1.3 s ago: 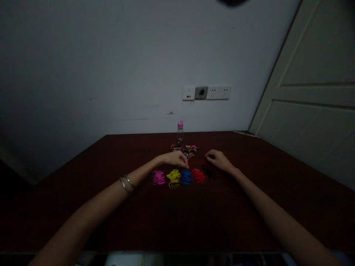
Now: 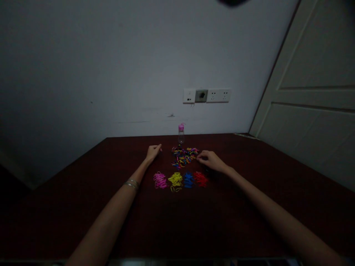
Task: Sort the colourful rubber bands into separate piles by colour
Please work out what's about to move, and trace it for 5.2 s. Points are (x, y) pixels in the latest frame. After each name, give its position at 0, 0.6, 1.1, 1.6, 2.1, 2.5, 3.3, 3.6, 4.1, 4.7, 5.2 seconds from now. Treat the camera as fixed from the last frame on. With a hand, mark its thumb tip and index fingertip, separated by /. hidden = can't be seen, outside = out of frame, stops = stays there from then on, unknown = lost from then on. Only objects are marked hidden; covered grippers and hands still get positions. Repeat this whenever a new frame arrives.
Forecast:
black rubber band: hidden (185, 164) (194, 159) (208, 164) hidden hidden hidden hidden hidden hidden hidden
left hand: (161, 145)/(161, 151) (162, 145)/(161, 151) (162, 145)/(161, 152) (163, 146)/(162, 152) (170, 157)/(169, 158) (175, 167)/(178, 166) (176, 167)/(179, 166) (175, 167)/(178, 167) stops
right hand: (198, 160)/(197, 161) (185, 165)/(186, 165) (196, 159)/(195, 160) (211, 162)/(208, 163) (212, 160)/(211, 161) stops

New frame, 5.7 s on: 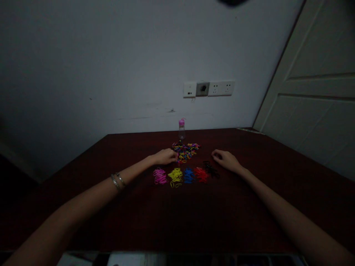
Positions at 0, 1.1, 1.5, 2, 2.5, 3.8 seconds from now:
pink rubber band: (177, 160) (177, 159) (175, 156) (175, 153) (176, 151) hidden
left hand: (176, 160)/(175, 162) (174, 161)/(175, 163) (172, 156)/(173, 158) (174, 152)/(175, 154) (176, 151)/(176, 151) (147, 140)/(148, 143)

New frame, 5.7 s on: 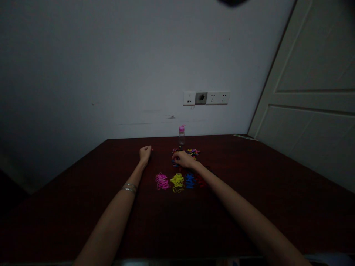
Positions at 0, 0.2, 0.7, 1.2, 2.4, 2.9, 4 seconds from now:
blue rubber band: (174, 160) (176, 159) (189, 170) hidden hidden hidden hidden
red rubber band: hidden hidden hidden hidden (180, 165) (192, 166) hidden
left hand: (151, 147)/(153, 150) (151, 147)/(153, 151) (152, 148)/(153, 151) (156, 148)/(156, 152) (177, 167)/(179, 168) (189, 168)/(191, 169) (154, 145)/(157, 148)
right hand: (176, 160)/(172, 160) (179, 160)/(175, 159) (193, 172)/(189, 170) (202, 170)/(197, 169) (217, 159)/(214, 156) stops

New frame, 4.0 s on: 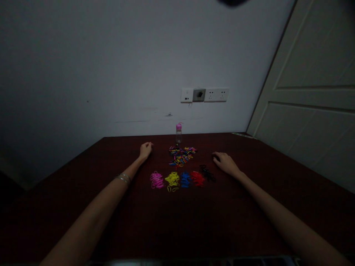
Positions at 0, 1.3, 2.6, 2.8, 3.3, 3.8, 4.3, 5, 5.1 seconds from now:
red rubber band: hidden (176, 166) (177, 165) (176, 165) (178, 164) (192, 167) hidden hidden hidden
left hand: (151, 143)/(153, 146) (152, 146)/(155, 146) (153, 146)/(156, 147) (153, 146)/(156, 147) (153, 146)/(156, 147) (153, 146)/(156, 147) (154, 147)/(156, 148) (169, 163)/(171, 161) (170, 166)/(172, 163)
right hand: (214, 158)/(212, 155) (175, 170)/(176, 168) (180, 168)/(175, 165) (179, 168)/(174, 166) (184, 165)/(178, 164) (200, 170)/(192, 167) (206, 159)/(206, 153) stops

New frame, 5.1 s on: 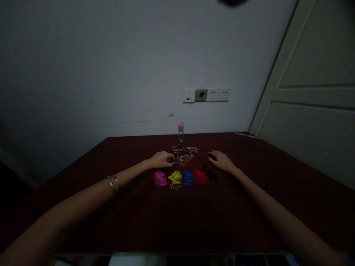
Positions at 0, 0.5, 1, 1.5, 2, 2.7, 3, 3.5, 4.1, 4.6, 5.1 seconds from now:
blue rubber band: hidden hidden hidden hidden hidden hidden hidden hidden (190, 159) (194, 157) (188, 169)
left hand: (173, 165)/(174, 162) (173, 164)/(174, 164) (172, 163)/(174, 162) (179, 166)/(181, 166) (180, 162)/(183, 161) (159, 149)/(161, 149) stops
right hand: (209, 158)/(208, 153) (208, 158)/(208, 153) (209, 158)/(208, 153) (209, 158)/(208, 153) (208, 158)/(208, 153) (209, 158)/(208, 153) (209, 158)/(208, 153) (193, 160)/(192, 160) (191, 160)/(191, 160) (195, 157)/(195, 159) (192, 170)/(192, 173)

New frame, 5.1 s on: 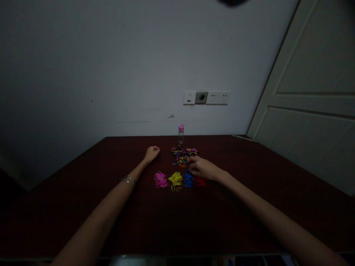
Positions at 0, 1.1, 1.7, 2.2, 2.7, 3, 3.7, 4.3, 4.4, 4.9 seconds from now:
yellow rubber band: hidden hidden hidden hidden (182, 159) (180, 159) (174, 171) hidden hidden hidden
left hand: (159, 150)/(160, 151) (159, 151)/(161, 151) (180, 163)/(180, 164) (182, 165)/(181, 166) (180, 161)/(180, 163) (178, 160)/(180, 162) (171, 170)/(174, 172) (153, 144)/(154, 148) stops
right hand: (192, 172)/(192, 175) (212, 159)/(212, 156) stops

